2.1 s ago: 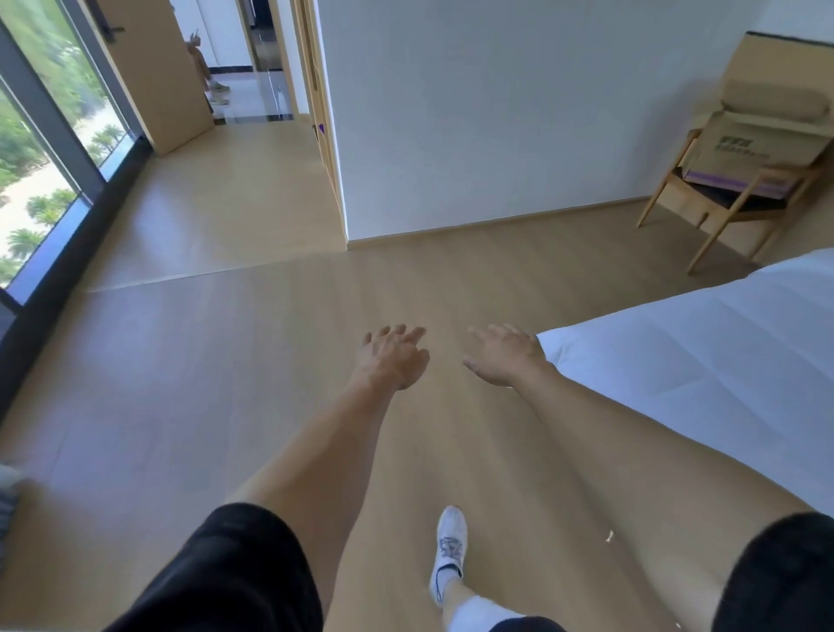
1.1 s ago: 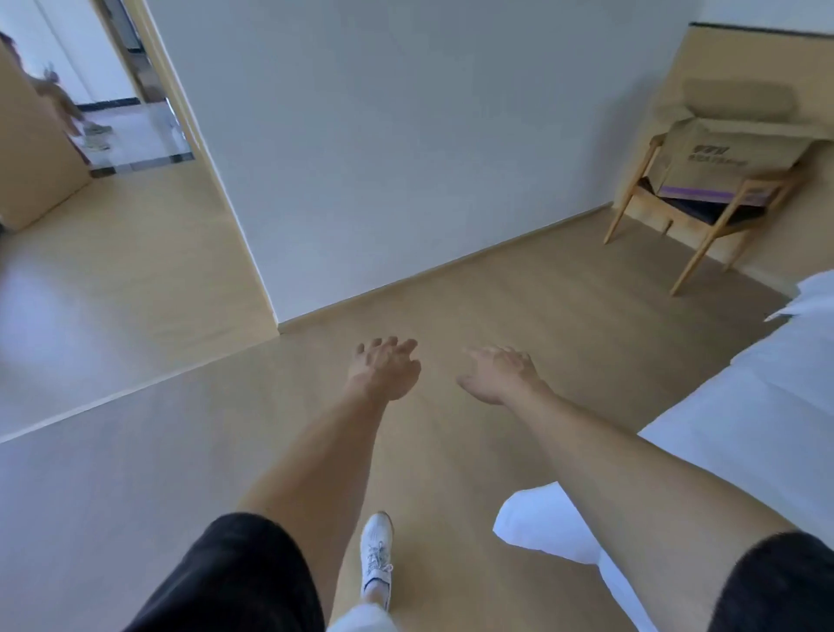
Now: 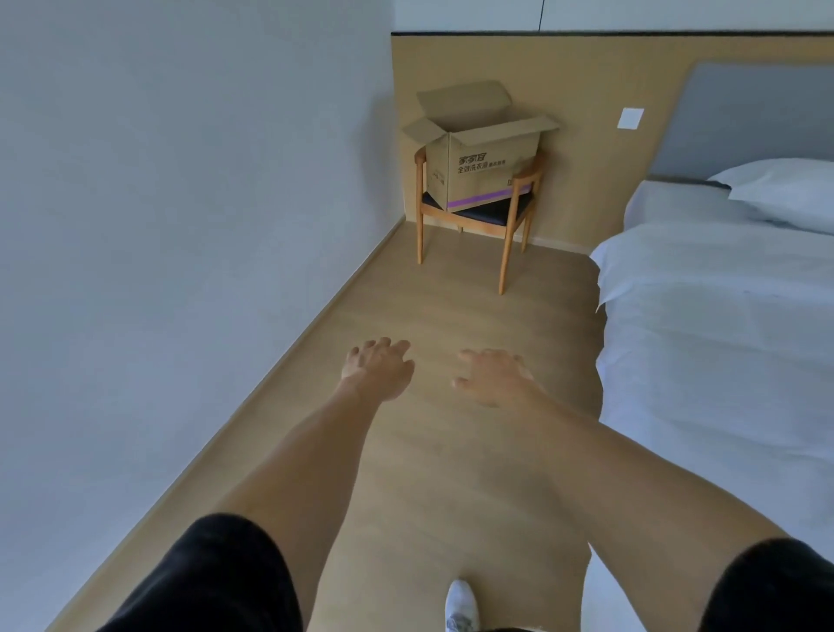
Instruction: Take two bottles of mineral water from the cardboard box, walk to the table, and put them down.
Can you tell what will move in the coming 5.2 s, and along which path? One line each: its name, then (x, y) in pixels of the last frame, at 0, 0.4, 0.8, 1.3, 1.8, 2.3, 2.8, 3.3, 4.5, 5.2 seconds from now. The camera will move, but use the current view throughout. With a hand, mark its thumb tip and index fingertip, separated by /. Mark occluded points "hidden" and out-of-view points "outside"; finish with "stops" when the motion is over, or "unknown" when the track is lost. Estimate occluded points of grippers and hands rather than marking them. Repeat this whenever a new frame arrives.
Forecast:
left hand: (408, 358)/(406, 342) (469, 278)/(465, 272) (499, 216)/(500, 216) (517, 168)/(516, 174) (525, 122)/(523, 124) (512, 100)/(506, 102) (488, 107)/(483, 110) (474, 123)/(468, 126) (471, 154)/(464, 151) (473, 160)/(465, 157)
right hand: (455, 377)/(462, 352) (507, 293)/(513, 280) (531, 228)/(536, 223) (542, 173)/(551, 172) (547, 123)/(550, 123) (528, 106)/(529, 104) (511, 106)/(511, 105) (497, 121)/(494, 121) (496, 148)/(489, 146) (494, 157)/(486, 154)

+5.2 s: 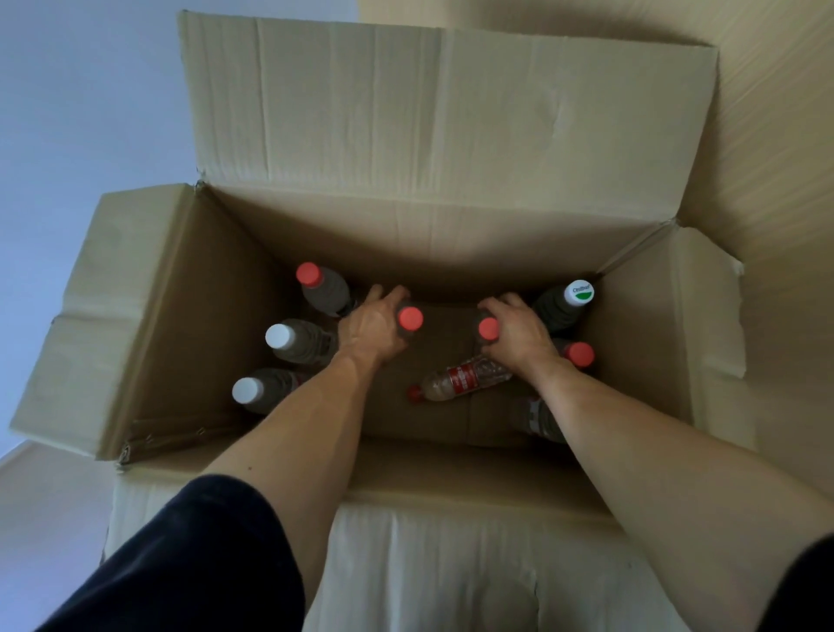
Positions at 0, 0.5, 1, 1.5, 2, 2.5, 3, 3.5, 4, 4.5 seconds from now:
red-capped water bottle with red and white label: (403, 323) (408, 317) (386, 320) (340, 292) (308, 280) (282, 344) (66, 473) outside outside hidden
red-capped water bottle with red and white label: (489, 331) (486, 331) (482, 325) (467, 302) (441, 307) (419, 325) (187, 451) outside outside hidden
left hand: (408, 336)/(404, 296) (403, 330)/(400, 291) (405, 325)/(396, 301) (330, 299)/(349, 265) (328, 227)/(304, 233) (282, 350)/(277, 312) outside/(43, 450) outside unknown
right hand: (484, 350)/(480, 306) (480, 342)/(483, 308) (481, 335)/(480, 301) (459, 255)/(461, 243) (446, 214)/(416, 237) (386, 234)/(374, 254) (90, 416)/(131, 379) outside unknown

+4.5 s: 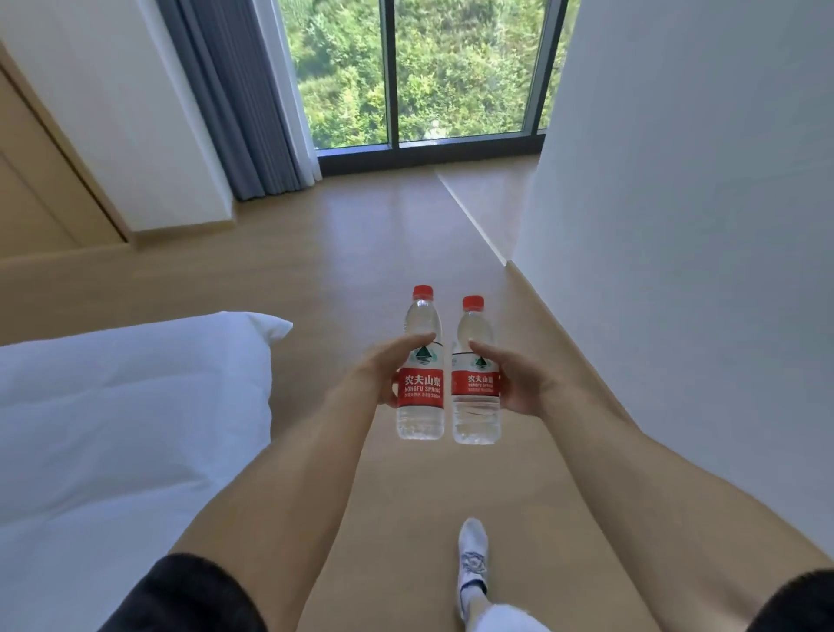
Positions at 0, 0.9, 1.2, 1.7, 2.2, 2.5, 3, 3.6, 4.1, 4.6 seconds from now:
red-capped water bottle with red and white label: (421, 365) (340, 218) (301, 179) (230, 147) (167, 136) (128, 134) (19, 140) outside outside outside
red-capped water bottle with red and white label: (476, 373) (382, 215) (336, 175) (265, 137) (195, 130) (150, 125) (44, 130) outside outside outside
left hand: (441, 339)/(431, 359) (343, 199)/(344, 208) (301, 164)/(307, 169) (233, 131)/(234, 141) (169, 121)/(162, 130) (127, 119)/(118, 131) (14, 120)/(7, 138) outside outside outside
right hand: (462, 348)/(455, 358) (372, 200)/(364, 213) (326, 161)/(321, 174) (254, 124)/(253, 139) (184, 119)/(186, 133) (139, 114)/(138, 125) (30, 121)/(26, 129) outside outside outside

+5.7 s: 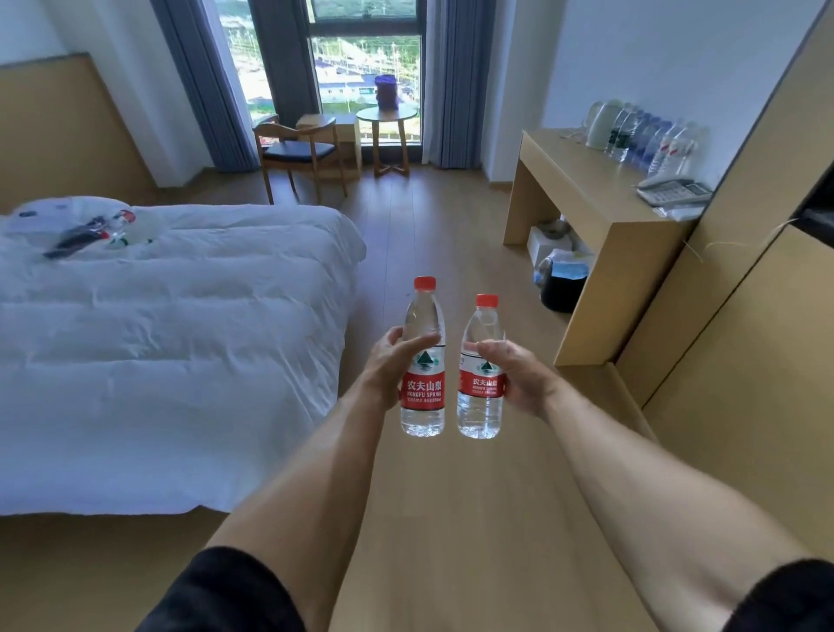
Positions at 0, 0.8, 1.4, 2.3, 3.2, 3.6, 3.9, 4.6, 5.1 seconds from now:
red-capped water bottle with red and white label: (424, 358) (436, 223) (454, 182) (503, 142) (572, 133) (595, 133) (608, 133) (620, 141) (618, 136)
red-capped water bottle with red and white label: (482, 369) (466, 226) (476, 185) (519, 150) (581, 139) (605, 139) (615, 139) stops
left hand: (441, 337)/(422, 330) (444, 205)/(440, 209) (462, 167)/(459, 171) (509, 132)/(508, 136) (577, 124)/(581, 129) (600, 125)/(606, 126) (607, 126)/(616, 128) (613, 140)/(626, 134) (620, 132)/(627, 127)
right hand: (472, 352)/(469, 345) (460, 208)/(464, 222) (472, 169)/(473, 182) (517, 139)/(517, 149) (584, 127)/(585, 138) (608, 127)/(612, 139) (616, 132)/(622, 139) (616, 143)/(633, 144) (621, 135)/(636, 134)

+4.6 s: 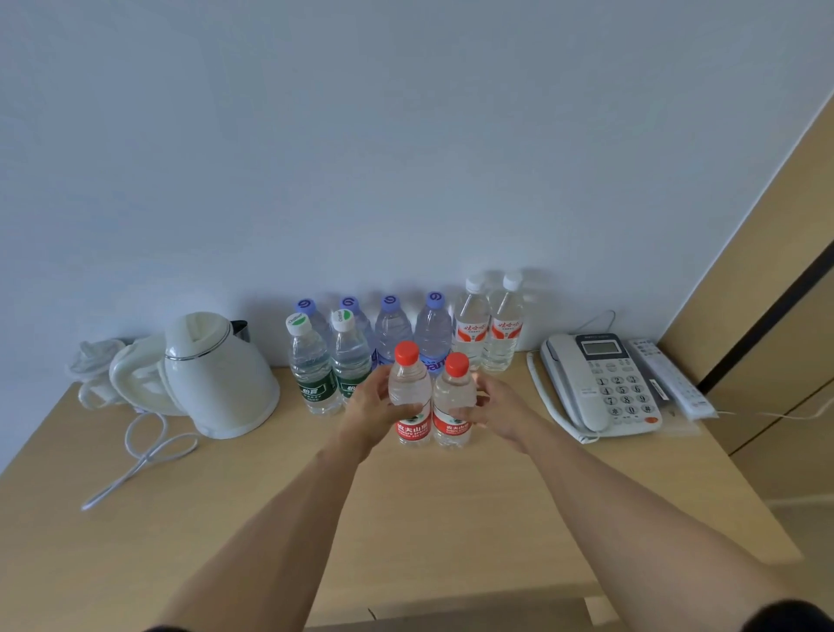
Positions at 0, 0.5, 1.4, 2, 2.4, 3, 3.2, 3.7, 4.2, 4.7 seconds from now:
red-capped water bottle with red and white label: (410, 395) (421, 394) (426, 389) (412, 363) (408, 361) (398, 359) (390, 358) (381, 350) (371, 349) (371, 349)
red-capped water bottle with red and white label: (453, 401) (455, 402) (455, 402) (455, 402) (454, 402) (450, 387) (444, 374) (430, 361) stops
left hand: (418, 412)/(407, 375) (429, 393)/(411, 367) (415, 353)/(397, 335) (397, 328)/(378, 312) (395, 326)/(375, 313) (393, 319)/(375, 311) stops
right hand: (447, 415)/(453, 378) (445, 397)/(450, 362) (448, 399)/(458, 369) (447, 399)/(458, 371) (447, 398)/(461, 368) (446, 381)/(459, 360) (440, 370)/(453, 348) (424, 354)/(440, 337) (423, 358)/(444, 341) (430, 359)/(444, 335)

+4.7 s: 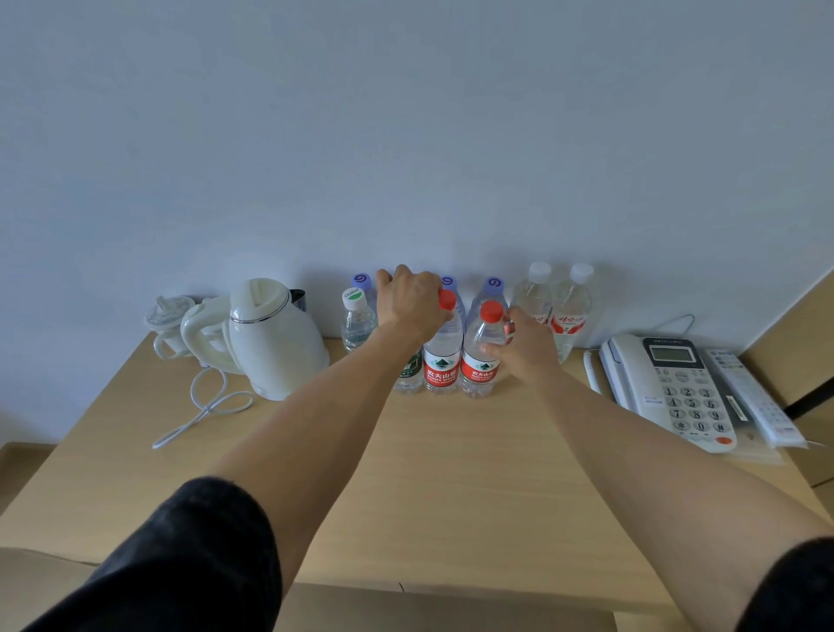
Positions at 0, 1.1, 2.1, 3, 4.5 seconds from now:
red-capped water bottle with red and white label: (483, 349) (481, 371) (481, 371) hidden hidden
left hand: (444, 299)/(429, 293) (548, 273)/(541, 266) outside unknown
right hand: (483, 347)/(500, 323) (602, 315)/(626, 306) outside unknown

